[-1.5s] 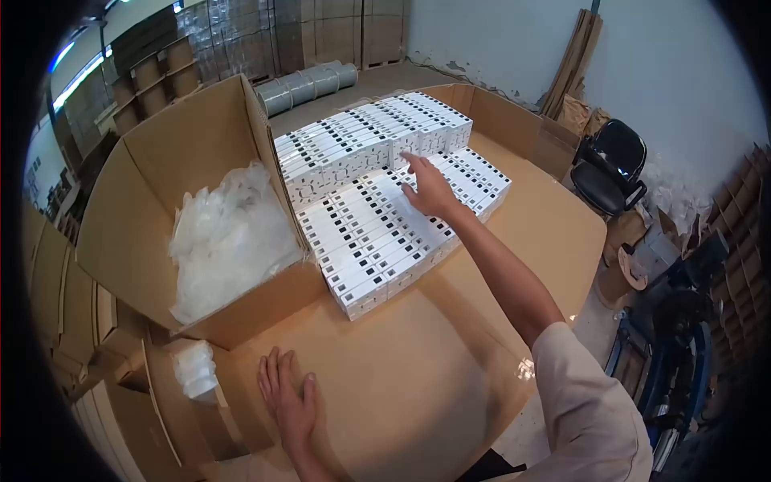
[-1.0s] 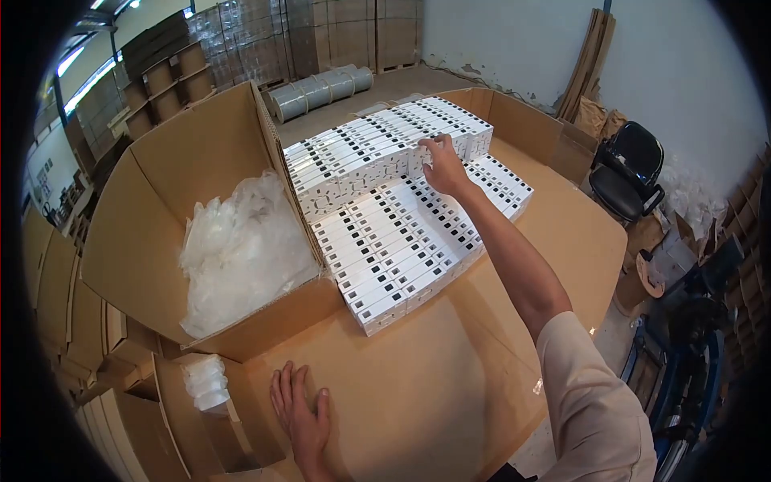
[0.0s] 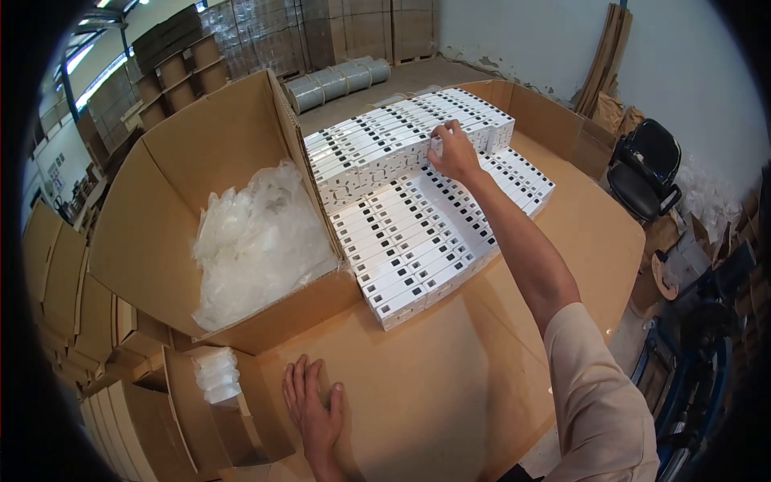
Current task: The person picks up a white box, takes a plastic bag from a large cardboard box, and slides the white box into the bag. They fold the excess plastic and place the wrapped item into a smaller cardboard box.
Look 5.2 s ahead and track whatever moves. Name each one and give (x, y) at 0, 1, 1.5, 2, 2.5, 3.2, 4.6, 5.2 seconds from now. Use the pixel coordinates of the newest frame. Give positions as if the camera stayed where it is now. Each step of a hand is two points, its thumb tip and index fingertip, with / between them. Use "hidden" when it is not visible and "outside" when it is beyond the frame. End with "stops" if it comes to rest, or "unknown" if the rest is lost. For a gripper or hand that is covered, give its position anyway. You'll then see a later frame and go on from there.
small white box with logo: (438, 147) (442, 149) (447, 171) (393, 279) (325, 361) (320, 362) (327, 365) (324, 368)
left hand: (337, 390)/(319, 366) (339, 389)/(319, 367) (340, 391)/(320, 369) (338, 391)/(325, 373) (305, 383)/(315, 375) (313, 380)/(308, 365) (318, 384)/(304, 368) (288, 382)/(273, 371)
right hand: (432, 151)/(432, 134) (445, 152)/(435, 138) (453, 167)/(445, 152) (394, 268)/(383, 247) (339, 363)/(331, 347) (345, 377)/(342, 362) (356, 367)/(356, 354) (370, 367)/(360, 350)

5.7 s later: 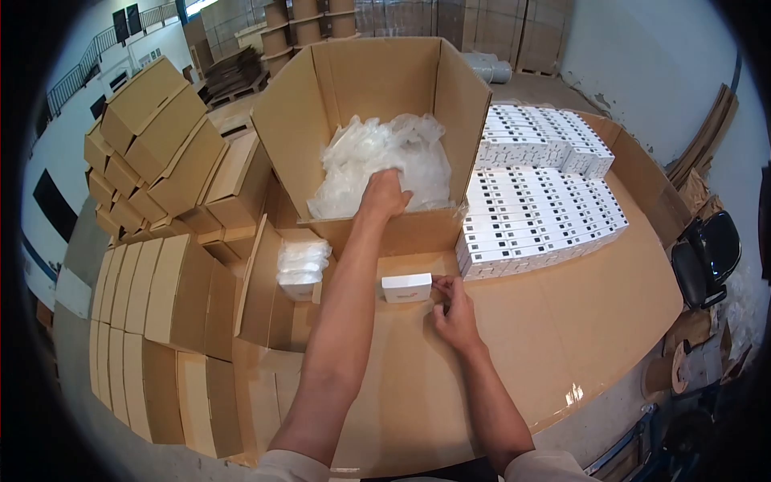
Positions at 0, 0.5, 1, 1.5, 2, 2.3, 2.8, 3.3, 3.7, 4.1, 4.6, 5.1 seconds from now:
clear plastic bag: hidden (379, 166) (370, 164) (368, 275) (402, 347) (403, 341) (409, 320) (416, 327) (420, 328) (408, 315) (415, 298) (412, 298)
left hand: (405, 186)/(398, 175) (385, 156)/(373, 166) (363, 148)/(362, 164) (324, 250)/(348, 253) (380, 306)/(382, 321) (380, 307)/(386, 322) (388, 307)/(394, 315) (390, 309)/(395, 319) (388, 307)/(395, 315) (368, 305)/(375, 306) (396, 310)/(389, 303) (389, 308)/(386, 305)
right hand: (442, 304)/(441, 283) (439, 306)/(439, 283) (440, 306)/(440, 285) (447, 304)/(448, 290) (406, 367)/(414, 355) (406, 357)/(409, 351) (431, 321)/(433, 315) (443, 316)/(439, 310) (452, 310)/(444, 312) (460, 306)/(460, 297) (426, 319)/(430, 318) (443, 316)/(446, 303)

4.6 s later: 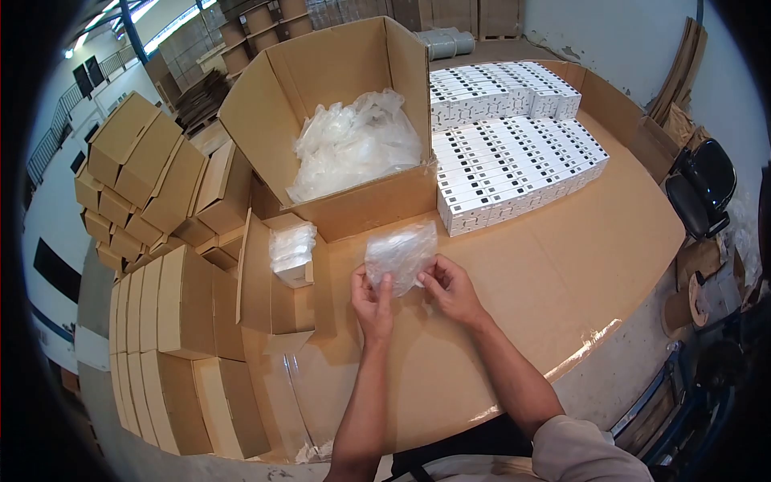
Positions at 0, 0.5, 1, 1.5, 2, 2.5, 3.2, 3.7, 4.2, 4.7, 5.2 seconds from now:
clear plastic bag: (401, 257) (398, 258) (426, 260) (430, 266) (405, 294) (412, 286) (414, 293) (404, 295) (405, 293) (402, 294) (413, 289)
left hand: (384, 271)/(377, 266) (378, 271)/(375, 270) (414, 282)/(409, 271) (417, 287)/(415, 269) (371, 272)/(380, 275) (418, 284)/(403, 274) (419, 290)/(404, 279) (418, 295)/(405, 284) (417, 301)/(407, 288) (423, 302)/(408, 285) (419, 297)/(407, 287)
right hand: (417, 277)/(421, 276) (431, 270)/(432, 257) (445, 251)/(437, 256) (459, 250)/(453, 259) (421, 271)/(426, 278) (437, 260)/(434, 271) (429, 283)/(431, 275) (418, 298)/(412, 285) (416, 294)/(414, 282) (411, 294)/(409, 281) (428, 244)/(426, 233)

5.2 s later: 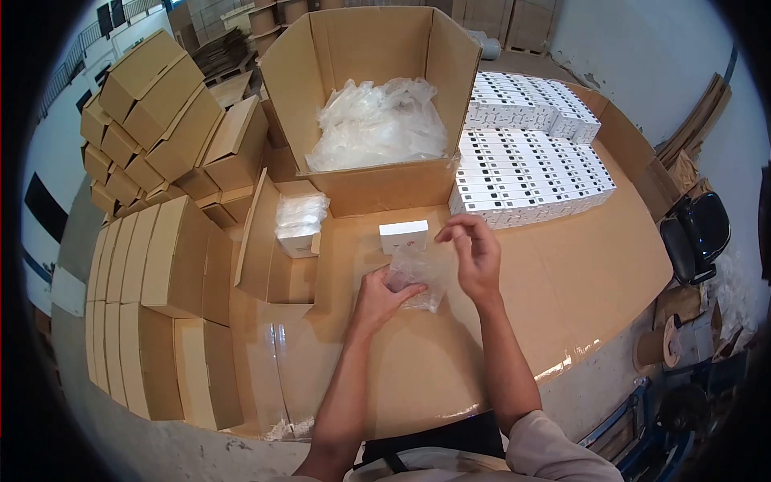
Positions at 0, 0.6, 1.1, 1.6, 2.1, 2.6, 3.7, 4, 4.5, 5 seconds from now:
small white box with logo: (404, 237) (404, 239) (426, 221) (434, 220) (436, 232) (446, 245) (418, 245) (412, 242) (415, 247) (412, 260)
left hand: (424, 286)/(412, 275) (421, 285)/(409, 266) (423, 284)/(410, 269) (421, 285)/(409, 270) (414, 282)/(405, 270) (419, 283)/(409, 270) (391, 254)/(395, 253) (381, 254)/(389, 253) (379, 253)/(380, 252) (377, 252)/(378, 250)
right hand: (447, 235)/(446, 224) (423, 245)/(421, 228) (447, 232)/(458, 218) (460, 233)/(468, 229) (464, 235)/(472, 229) (470, 235)/(478, 225) (435, 247)/(443, 227) (423, 264)/(432, 221) (429, 260)/(433, 225) (428, 261)/(427, 237)

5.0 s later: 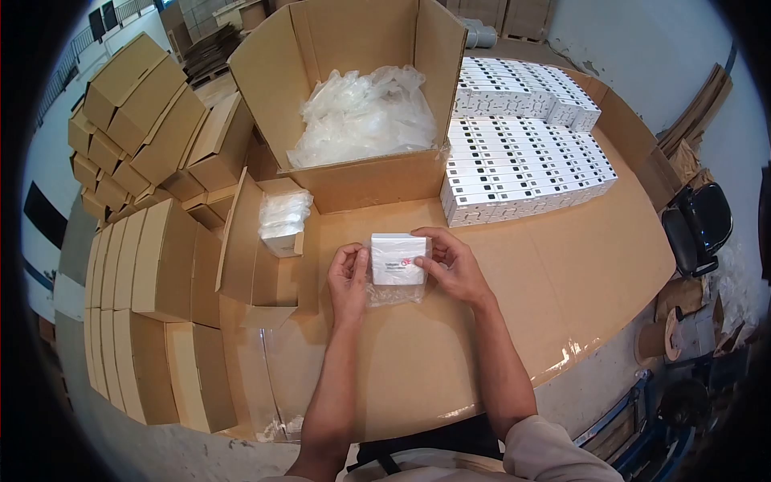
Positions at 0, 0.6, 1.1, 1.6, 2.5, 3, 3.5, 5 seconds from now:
clear plastic bag: (396, 274) (398, 269) (396, 260) (395, 254) (395, 261) stops
left hand: (363, 251)/(365, 248) (361, 250)/(363, 249) (360, 250)/(362, 246) (354, 250)/(354, 242) (383, 259)/(382, 258) (378, 253)/(370, 262) (377, 253)/(364, 264) (376, 257)/(353, 245)
right hand: (416, 260)/(415, 234) (417, 259)/(415, 250) (417, 253)/(416, 249) (410, 258)/(413, 223) (409, 262)/(404, 257) (415, 253)/(426, 260) (416, 251)/(427, 259) (412, 269)/(407, 255)

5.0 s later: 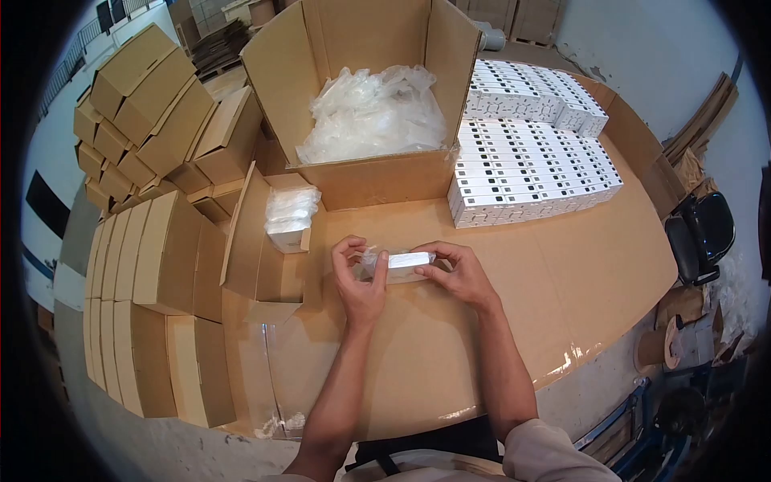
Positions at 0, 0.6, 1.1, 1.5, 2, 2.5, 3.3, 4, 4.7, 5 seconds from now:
small white box with logo: (406, 266) (407, 265) (406, 263) (406, 266) (390, 259) (286, 226) (285, 226) (274, 234) (281, 246) (284, 247)
clear plastic bag: (400, 264) (405, 264) (405, 262) (405, 265) (383, 258) (279, 226) (280, 225) (273, 231) (279, 241) (283, 243)
left hand: (384, 255)/(361, 242) (405, 268)/(394, 251) (402, 267)/(386, 246) (400, 271)/(385, 252) (370, 357)/(344, 325) (351, 375)/(332, 352) (348, 375)/(334, 352) (348, 373)/(336, 355) (348, 372)/(336, 352) (352, 365)/(341, 346)
right hand: (419, 269)/(414, 255) (421, 267)/(417, 254) (423, 267)/(418, 244) (424, 268)/(419, 247) (411, 265)/(407, 244) (310, 229)/(306, 211) (307, 226)/(303, 209) (297, 229)/(291, 213) (300, 238)/(295, 233) (301, 241)/(299, 237)

